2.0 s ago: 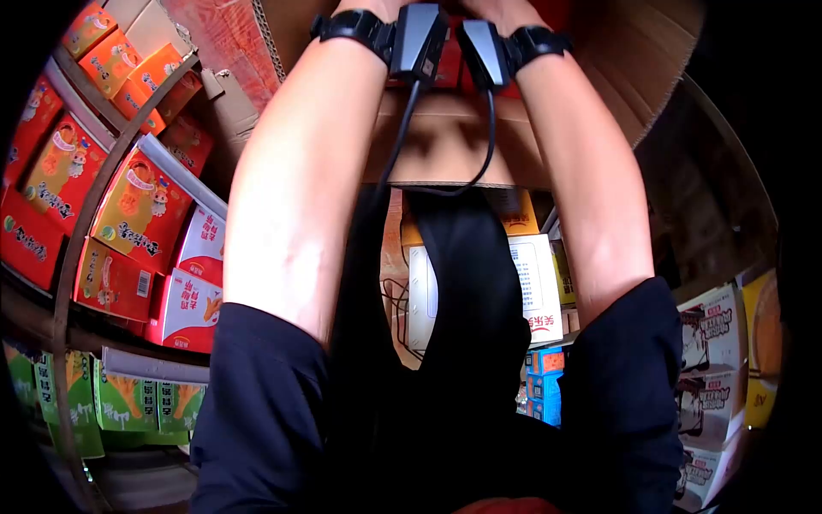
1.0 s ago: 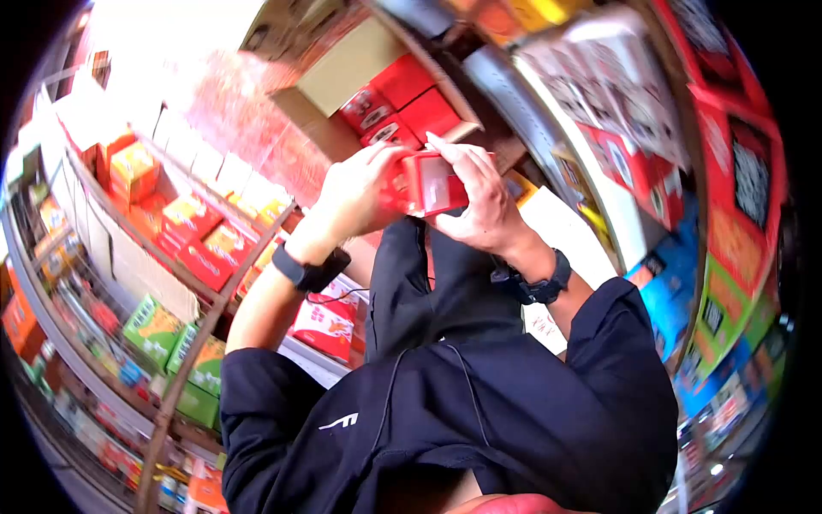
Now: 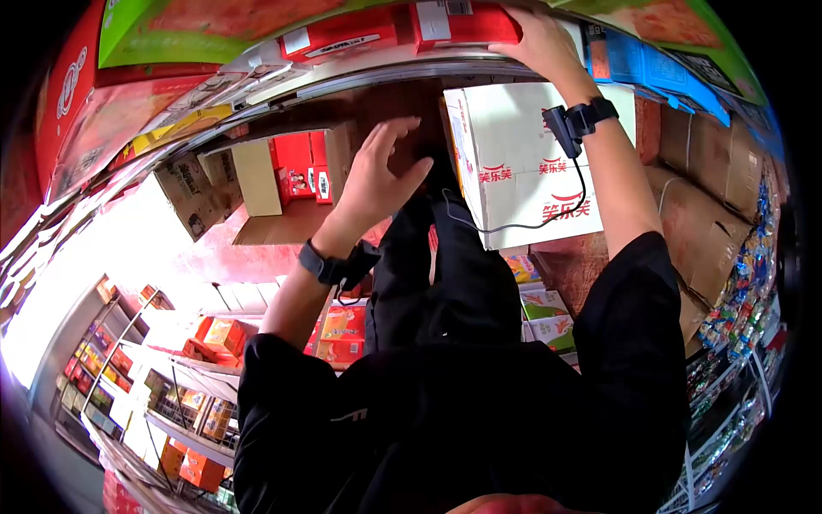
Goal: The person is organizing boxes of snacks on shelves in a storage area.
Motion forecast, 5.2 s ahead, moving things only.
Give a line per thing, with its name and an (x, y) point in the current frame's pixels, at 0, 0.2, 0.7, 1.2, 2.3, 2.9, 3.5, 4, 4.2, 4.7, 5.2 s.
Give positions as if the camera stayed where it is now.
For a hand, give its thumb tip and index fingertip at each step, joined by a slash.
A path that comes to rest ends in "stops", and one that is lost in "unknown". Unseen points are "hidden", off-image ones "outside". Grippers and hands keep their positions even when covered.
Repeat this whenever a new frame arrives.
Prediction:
red snack box: (465, 24) (457, 26) (447, 0) (451, 7) stops
red snack box: (324, 184) (324, 184) (324, 184) (324, 184) (331, 181) (327, 182) (274, 207) (263, 291) (433, 181) (560, 31) hidden
left hand: (428, 164)/(417, 122) (396, 202)/(389, 174) (348, 251)/(338, 230) (272, 245)/(278, 239) (327, 184)/(319, 179) (326, 184)/(315, 179) (291, 212)/(275, 215) (288, 300)/(269, 276) (355, 298)/(335, 256) (423, 270)/(433, 226) (427, 272)/(442, 234)
right hand: (494, 41)/(503, 14) (484, 28)/(497, 1) (457, 32)/(475, 9) (269, 250)/(271, 241) (292, 175)/(301, 175) (296, 175)/(304, 176) (282, 201)/(288, 188) (308, 295)/(275, 263) (468, 214)/(492, 166) (583, 41)/(594, 25) outside

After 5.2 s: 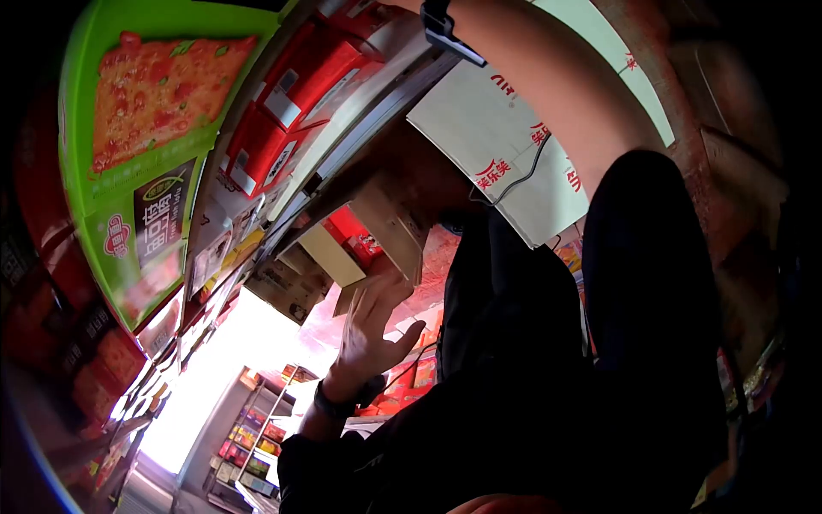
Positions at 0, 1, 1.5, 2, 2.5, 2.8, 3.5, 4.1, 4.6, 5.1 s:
red snack box: (373, 203) (373, 203) (373, 203) (370, 203) (370, 201) (369, 205) (347, 267) (291, 437) (338, 474) (433, 30)
left hand: (418, 324)/(409, 289) (385, 330)/(373, 323) (430, 274)/(420, 262) (427, 278)/(419, 265) (423, 280)/(409, 268) (418, 286)/(403, 275) (379, 317)/(382, 305) (329, 440)/(307, 430) (353, 462)/(297, 429) (382, 402)/(356, 381)
right hand: outside (341, 356)/(339, 346) (364, 247)/(364, 242) (384, 215)/(383, 214) (386, 208)/(388, 212) (378, 208)/(386, 213) (347, 256)/(344, 267) (330, 432)/(290, 399) (412, 453)/(387, 424) (481, 26)/outside

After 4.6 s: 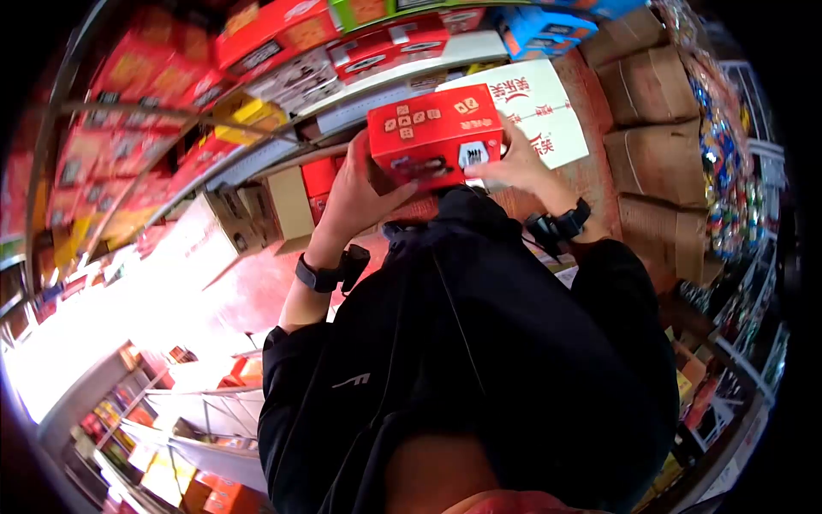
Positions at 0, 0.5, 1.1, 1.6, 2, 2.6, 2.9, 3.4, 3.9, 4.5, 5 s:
red snack box: (434, 137) (489, 43) (463, 33) (470, 26) (470, 26) (470, 26) (470, 26) (470, 26) (470, 26) (470, 26) hidden
red snack box: (319, 175) (319, 175) (319, 175) (319, 175) (319, 175) (325, 176) (316, 187) (237, 246) (304, 207) (463, 76) (379, 38)
left hand: (408, 187)/(377, 134) (419, 179)/(399, 163) (398, 209)/(383, 198) (290, 253)/(285, 249) (329, 263)/(325, 263) (347, 277)/(344, 275) (337, 277)/(332, 275) (219, 283)/(240, 257) (311, 245)/(281, 204) (422, 145)/(406, 105) (407, 213)/(377, 195)
right hand: (470, 169)/(471, 121) (506, 51)/(499, 30) (469, 46)/(472, 28) (316, 170)/(320, 167) (290, 187)/(309, 185) (321, 171)/(325, 176) (312, 189)/(321, 186) (261, 248)/(240, 250) (372, 228)/(328, 179) (481, 93)/(479, 57) (383, 47)/(381, 22)

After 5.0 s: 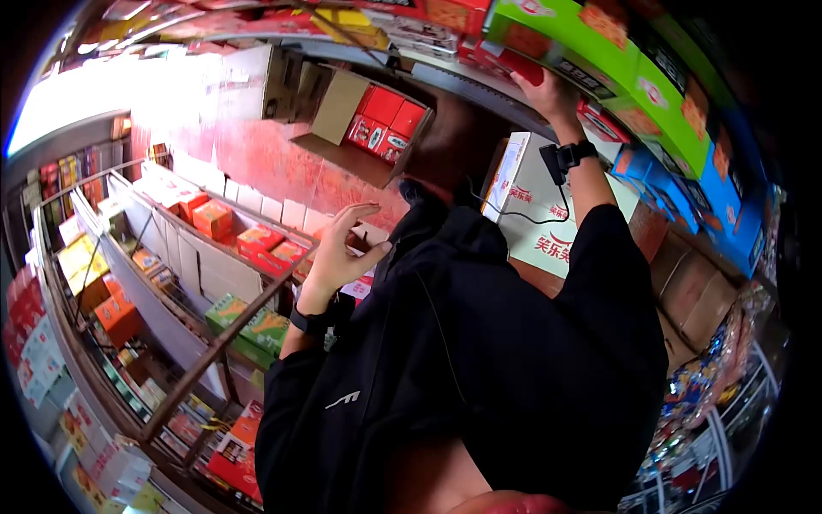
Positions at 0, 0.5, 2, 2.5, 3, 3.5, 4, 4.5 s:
tan cardboard sheet: (339, 107) (339, 107) (339, 107) (311, 126) (322, 145) (332, 165) hidden hidden
red snack box: hidden hidden hidden hidden hidden (347, 97) (327, 112) (343, 96)
left hand: (387, 246)/(379, 210) (389, 257)/(379, 227) (350, 135)/(357, 137) (310, 133)/(317, 132) unknown
right hand: (513, 75)/(534, 53) (524, 65)/(530, 55) (365, 114)/(368, 118) (337, 96)/(337, 97) unknown

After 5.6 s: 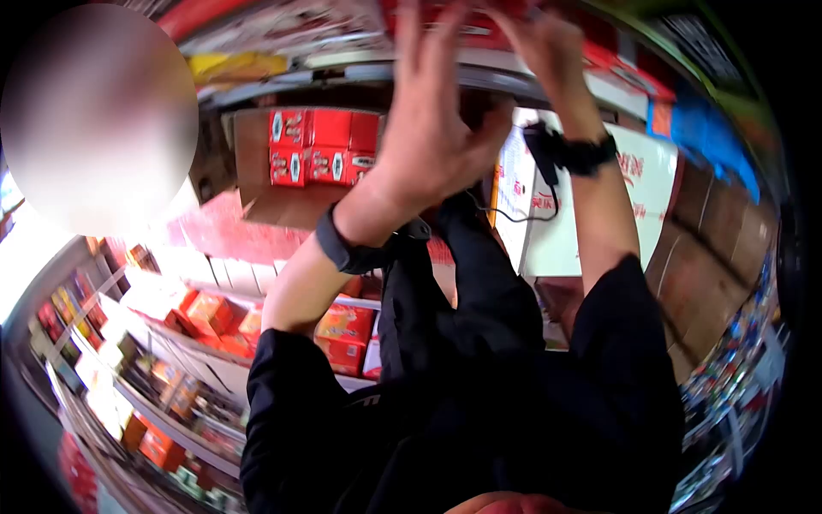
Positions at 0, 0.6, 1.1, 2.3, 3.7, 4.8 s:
red snack box: (456, 23) (368, 20) hidden hidden hidden hidden
red snack box: (329, 166) (329, 166) (326, 167) (327, 161) (378, 173) (570, 42)
left hand: (498, 83)/(461, 14) (262, 211)/(267, 205) (282, 171)/(286, 172) (277, 171)/(280, 181) (316, 210)/(291, 152) (603, 122)/(580, 28)
right hand: (505, 33)/(516, 4) (268, 195)/(275, 192) (288, 151)/(292, 157) (295, 153)/(307, 147) (372, 175)/(397, 132) (664, 76)/(674, 52)

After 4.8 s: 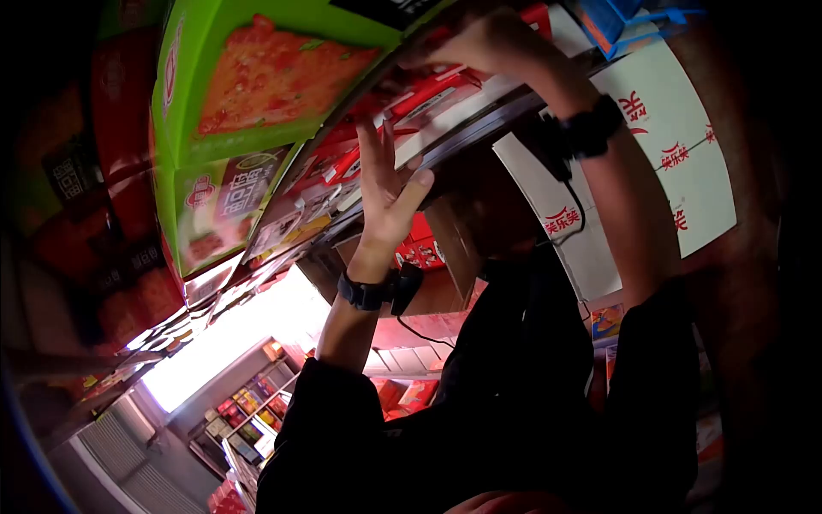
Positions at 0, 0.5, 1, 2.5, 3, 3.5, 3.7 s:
red snack box: (388, 237) (388, 237) (388, 237) (388, 237) (388, 237) (409, 229) (393, 251)
left hand: (428, 172)/(362, 118) (400, 233)/(370, 158) (384, 341)/(387, 295) (391, 302)/(395, 294) (395, 310)/(397, 303) (391, 315)/(393, 309) (377, 325)/(379, 318)
right hand: (425, 60)/(421, 10) (404, 52)/(391, 13) (316, 433)/(296, 423) (385, 237)/(388, 234) (397, 235)/(392, 231) (396, 225)/(401, 227) (389, 252)/(402, 243)

